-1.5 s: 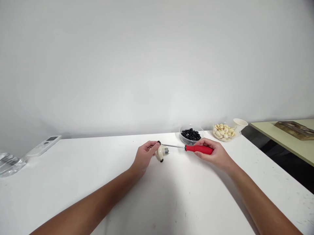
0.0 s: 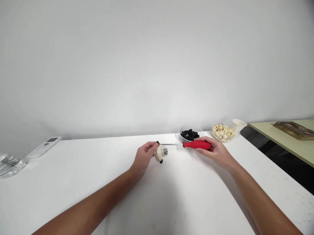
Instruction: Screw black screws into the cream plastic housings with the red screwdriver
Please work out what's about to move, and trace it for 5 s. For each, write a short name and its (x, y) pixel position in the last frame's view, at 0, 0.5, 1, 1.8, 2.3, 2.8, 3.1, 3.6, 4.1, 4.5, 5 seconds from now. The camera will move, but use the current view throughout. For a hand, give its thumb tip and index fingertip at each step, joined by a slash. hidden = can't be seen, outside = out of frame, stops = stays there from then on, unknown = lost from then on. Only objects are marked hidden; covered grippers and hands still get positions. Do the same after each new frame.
left hand: (158, 144)/(160, 146) (158, 144)/(159, 146) (157, 144)/(159, 146) (158, 144)/(159, 146) (158, 145)/(159, 147) (159, 146)/(160, 148) (159, 146)/(160, 148) (159, 145)/(158, 148) (168, 159)/(162, 144) (164, 160)/(164, 153) (160, 158)/(161, 147)
right hand: (198, 149)/(196, 141) (199, 145)/(201, 143) (200, 141)/(202, 146) (203, 141)/(202, 144) (203, 140)/(206, 147) (203, 140)/(204, 145) (203, 139)/(208, 150) (200, 140)/(199, 143) (200, 140)/(200, 143) (200, 140)/(199, 143) (194, 149)/(194, 145)

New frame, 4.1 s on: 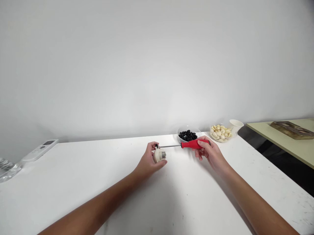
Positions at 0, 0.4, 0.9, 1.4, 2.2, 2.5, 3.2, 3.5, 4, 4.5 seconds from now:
red screwdriver: (189, 144) (189, 145) (186, 147) (187, 149) (185, 150) (186, 151) (187, 152) (184, 153) (188, 151) (183, 153)
left hand: (166, 160)/(160, 146) (162, 161)/(162, 154) (158, 159)/(159, 149) (158, 160)/(160, 150) (158, 159)/(159, 149) (159, 160)/(160, 149) (158, 162)/(161, 152) (158, 160)/(159, 149) (159, 163)/(161, 153) (159, 160)/(160, 150)
right hand: (198, 141)/(198, 144) (198, 141)/(197, 144) (192, 150)/(192, 146) (192, 146)/(196, 152) (190, 151)/(192, 150) (193, 145)/(202, 157) (190, 150)/(196, 156) (189, 154)/(193, 159) (190, 155)/(191, 150) (186, 155)/(188, 154)

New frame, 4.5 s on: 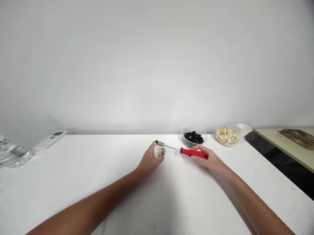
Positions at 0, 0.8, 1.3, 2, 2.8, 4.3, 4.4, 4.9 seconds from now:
red screwdriver: (188, 153) (192, 151) (191, 153) (190, 151) (200, 150) (191, 152) (191, 151) (188, 155)
cream plastic housing: (158, 151) (159, 153) (160, 153) (156, 149) (166, 158) (171, 161) (168, 155) (173, 163)
left hand: (163, 158)/(164, 148) (162, 159)/(165, 151) (161, 160)/(165, 149) (161, 154)/(159, 143) (171, 163)/(170, 156) (176, 168)/(177, 159) (173, 159)/(172, 151) (177, 171)/(179, 158)
right hand: (191, 155)/(193, 154) (194, 154)/(196, 154) (195, 151)/(207, 161) (196, 149)/(200, 159) (193, 153)/(190, 154) (185, 157)/(187, 160) (189, 155)/(191, 157) (181, 161)/(182, 161)

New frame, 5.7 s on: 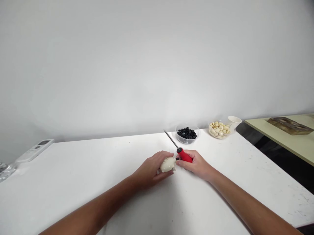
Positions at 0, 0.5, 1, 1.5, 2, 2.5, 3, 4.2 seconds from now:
red screwdriver: (182, 153) (182, 150) (182, 150) (182, 150) (182, 148) (182, 148) (182, 150) (176, 150)
cream plastic housing: (168, 164) (151, 146) (151, 145) (152, 146) (152, 148) (151, 147) (151, 148) (160, 161)
left hand: (172, 173)/(174, 158) (156, 146)/(153, 139) (155, 145)/(154, 139) (156, 145)/(155, 140) (154, 144)/(159, 146) (154, 144)/(158, 146) (156, 145)/(157, 148) (167, 165)/(161, 152)
right hand: (176, 162)/(178, 162) (186, 158)/(185, 152) (187, 158)/(184, 151) (187, 158)/(183, 150) (186, 154)/(182, 146) (187, 154)/(182, 147) (188, 154)/(183, 148) (176, 160)/(173, 148)

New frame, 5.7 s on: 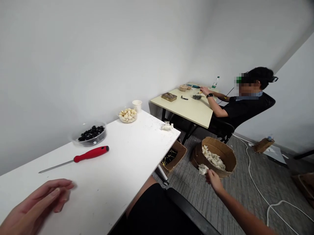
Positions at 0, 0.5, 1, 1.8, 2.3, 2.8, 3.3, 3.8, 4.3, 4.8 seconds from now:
cream plastic housing: (203, 170) (178, 133) (153, 146) (126, 145) (49, 195) (41, 202) (44, 202) (35, 207) outside hidden
cream plastic housing: (167, 127) (167, 127) (167, 127) (167, 127) (167, 127) (167, 127) (167, 127) (167, 127) (168, 131) (87, 190)
right hand: (205, 168)/(211, 175) (184, 133)/(185, 141) (161, 138)/(164, 146) (137, 141)/(142, 150) (84, 179)/(93, 192) (86, 178)/(96, 191) (91, 176)/(97, 190) (83, 186)/(89, 199) (162, 132)/(163, 124) (90, 198)/(75, 189)

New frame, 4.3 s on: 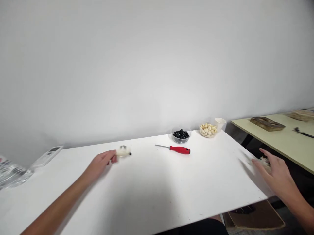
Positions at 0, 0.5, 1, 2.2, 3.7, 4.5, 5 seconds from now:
red screwdriver: (175, 149) (175, 149) (175, 149) (175, 149) (192, 123) (195, 127) (190, 129)
cream plastic housing: (123, 152) (72, 157) (70, 152) stops
cream plastic housing: (264, 164) (180, 168) (139, 174) (149, 164) (146, 168) (159, 162) (159, 162)
left hand: (117, 151)/(114, 162) (63, 159)/(62, 167) (141, 174)/(142, 165) (156, 166)/(157, 160) (155, 167)/(159, 164) (181, 130)/(178, 131) (150, 141)/(151, 144)
right hand: (255, 160)/(258, 151) (182, 174)/(177, 162) (187, 143)/(185, 137) (175, 133)/(178, 132) (197, 124)/(197, 123) (199, 125)/(198, 126) (199, 124)/(195, 131)

